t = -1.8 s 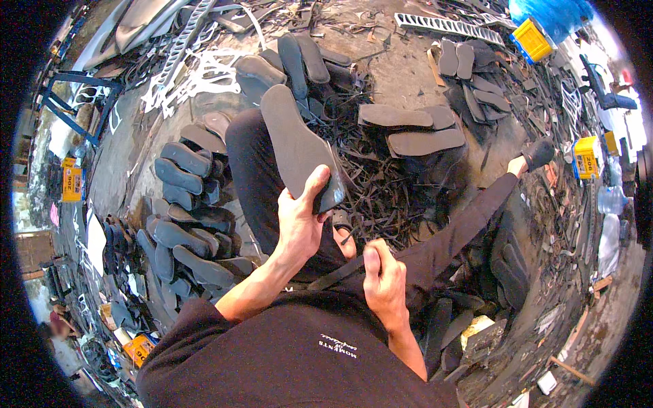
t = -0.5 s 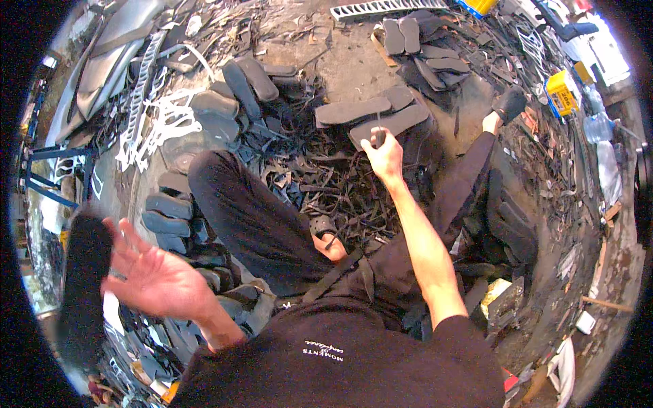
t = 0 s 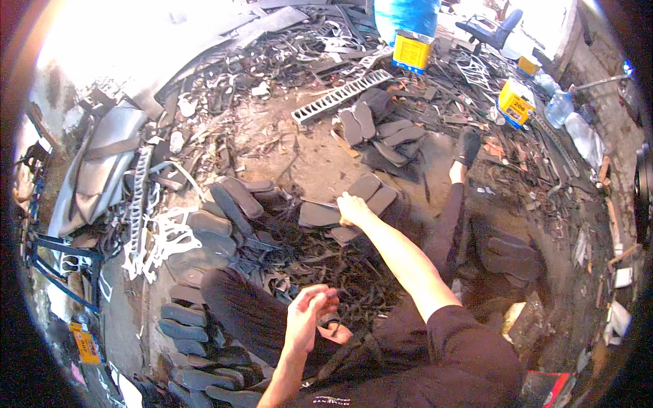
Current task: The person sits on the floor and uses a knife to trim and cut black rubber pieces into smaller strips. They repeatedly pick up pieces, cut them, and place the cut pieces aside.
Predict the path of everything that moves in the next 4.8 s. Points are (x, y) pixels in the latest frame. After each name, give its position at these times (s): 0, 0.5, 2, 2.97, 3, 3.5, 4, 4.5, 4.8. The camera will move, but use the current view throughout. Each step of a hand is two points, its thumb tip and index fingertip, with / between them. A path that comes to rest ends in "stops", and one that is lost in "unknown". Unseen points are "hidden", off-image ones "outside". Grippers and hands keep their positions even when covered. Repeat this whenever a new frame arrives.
long knife with black handle: (326, 205) (349, 251) (360, 271) (331, 280) (331, 283) (372, 249) (341, 305) (328, 312) (293, 290)
black rubber sole: (322, 214) (311, 237) (322, 315) (304, 334) (307, 337) (243, 237) (263, 276) (260, 283) (262, 293)
left hand: (320, 293)/(323, 286) (313, 252)/(306, 250) (321, 272)/(330, 275) (333, 311)/(334, 302) (336, 316)/(337, 307) (247, 265)/(250, 261) (285, 283)/(289, 280) (284, 292)/(286, 290) (282, 309)/(284, 305)
right hand: (341, 224)/(342, 202) (372, 285)/(364, 294) (367, 293)/(367, 294) (370, 305)/(376, 318) (369, 306)/(374, 321) (390, 271)/(379, 297) (350, 307)/(351, 316) (343, 325)/(351, 327) (303, 296)/(314, 300)

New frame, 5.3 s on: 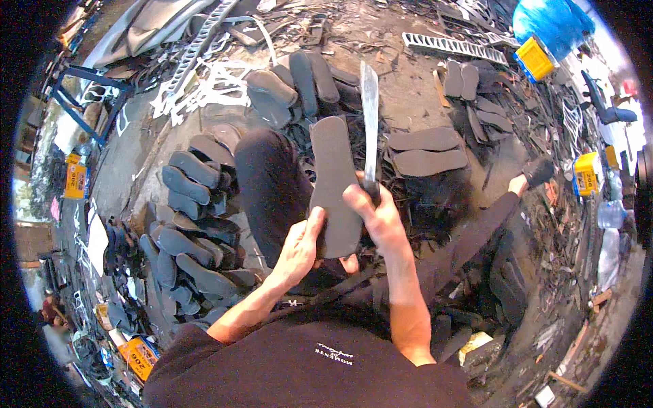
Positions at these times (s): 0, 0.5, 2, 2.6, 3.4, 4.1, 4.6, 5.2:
long knife with black handle: (370, 135) (463, 188) (366, 206) (338, 210) (408, 151) (422, 151) (365, 254) (344, 191)
black rubber sole: (335, 187) (400, 219) (325, 158) (312, 180) (144, 321) hidden hidden hidden
black rubber sole: (424, 140) (424, 140) (424, 140) (424, 140) (424, 140) (326, 148) (303, 160) (309, 171)
black rubber sole: (430, 161) (430, 161) (430, 161) (430, 161) (430, 161) (384, 149) (355, 146) (366, 155)
left hand: (325, 216)/(335, 230) (361, 187)/(356, 169) (329, 173)/(340, 189) (321, 200)/(333, 215) (256, 193)/(255, 175) (338, 164)/(335, 159) (310, 159)/(305, 158) (317, 174)/(311, 169)
right hand: (352, 184)/(348, 177) (410, 238)/(422, 227) (375, 251)/(378, 246) (357, 251)/(358, 255) (404, 185)/(418, 167) (405, 202)/(405, 198) (368, 294)/(378, 282) (350, 245)/(353, 234)

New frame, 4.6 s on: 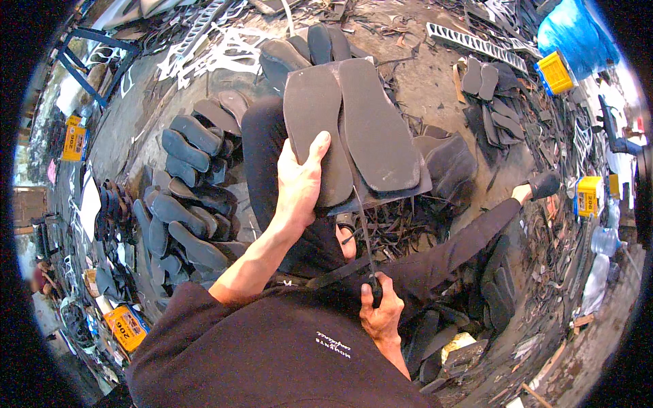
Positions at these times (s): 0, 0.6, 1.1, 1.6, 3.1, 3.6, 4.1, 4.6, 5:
long knife with black handle: (366, 240) (355, 172) hidden hidden (385, 237) (396, 184) (362, 196) (357, 184) (353, 174)
black rubber sole: (316, 135) (321, 147) (332, 152) (322, 154) (330, 286) (336, 128) (326, 145) (332, 170) (326, 218)
black rubber sole: (375, 128) (385, 139) (397, 136) (388, 138) (394, 174) stops
left hand: (326, 134)/(319, 132) (332, 151)/(324, 144) (344, 158)/(339, 151) (329, 163)/(330, 156) (368, 286)/(363, 269) (347, 151)/(344, 152) (338, 176)/(337, 176) (328, 206)/(329, 204) (315, 161)/(334, 169)
right hand: (364, 282)/(376, 270) (353, 229)/(358, 218) (371, 179)/(349, 161) (378, 158)/(361, 151) (378, 237)/(382, 233) (397, 230)/(387, 225) (369, 228)/(368, 231) (363, 110)/(355, 127) (341, 246)/(347, 225)

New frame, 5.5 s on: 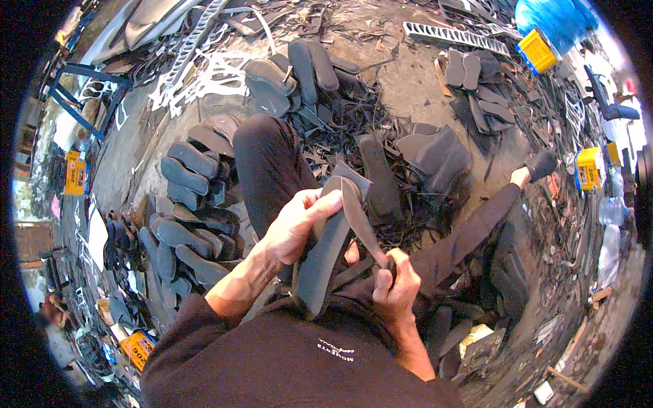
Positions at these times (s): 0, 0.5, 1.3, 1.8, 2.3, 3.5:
long knife with black handle: (363, 230) (352, 210) (369, 207) (337, 197) (457, 196) (436, 190)
black rubber sole: (326, 245) (351, 272) (322, 141) (307, 163) (408, 181) (485, 352)
black rubber sole: (380, 176) (380, 176) (380, 176) (380, 176) (380, 176) (411, 189)
left hand: (337, 196)/(349, 208) (390, 259)/(390, 255) (336, 151)/(348, 153) (323, 200)/(329, 195) (357, 188)/(365, 195) (387, 196)/(377, 188)
right hand: (378, 266)/(389, 251) (414, 239)/(417, 245) (371, 251)/(376, 245) (360, 232)/(360, 236) (420, 227)/(417, 218) (411, 235)/(414, 214)

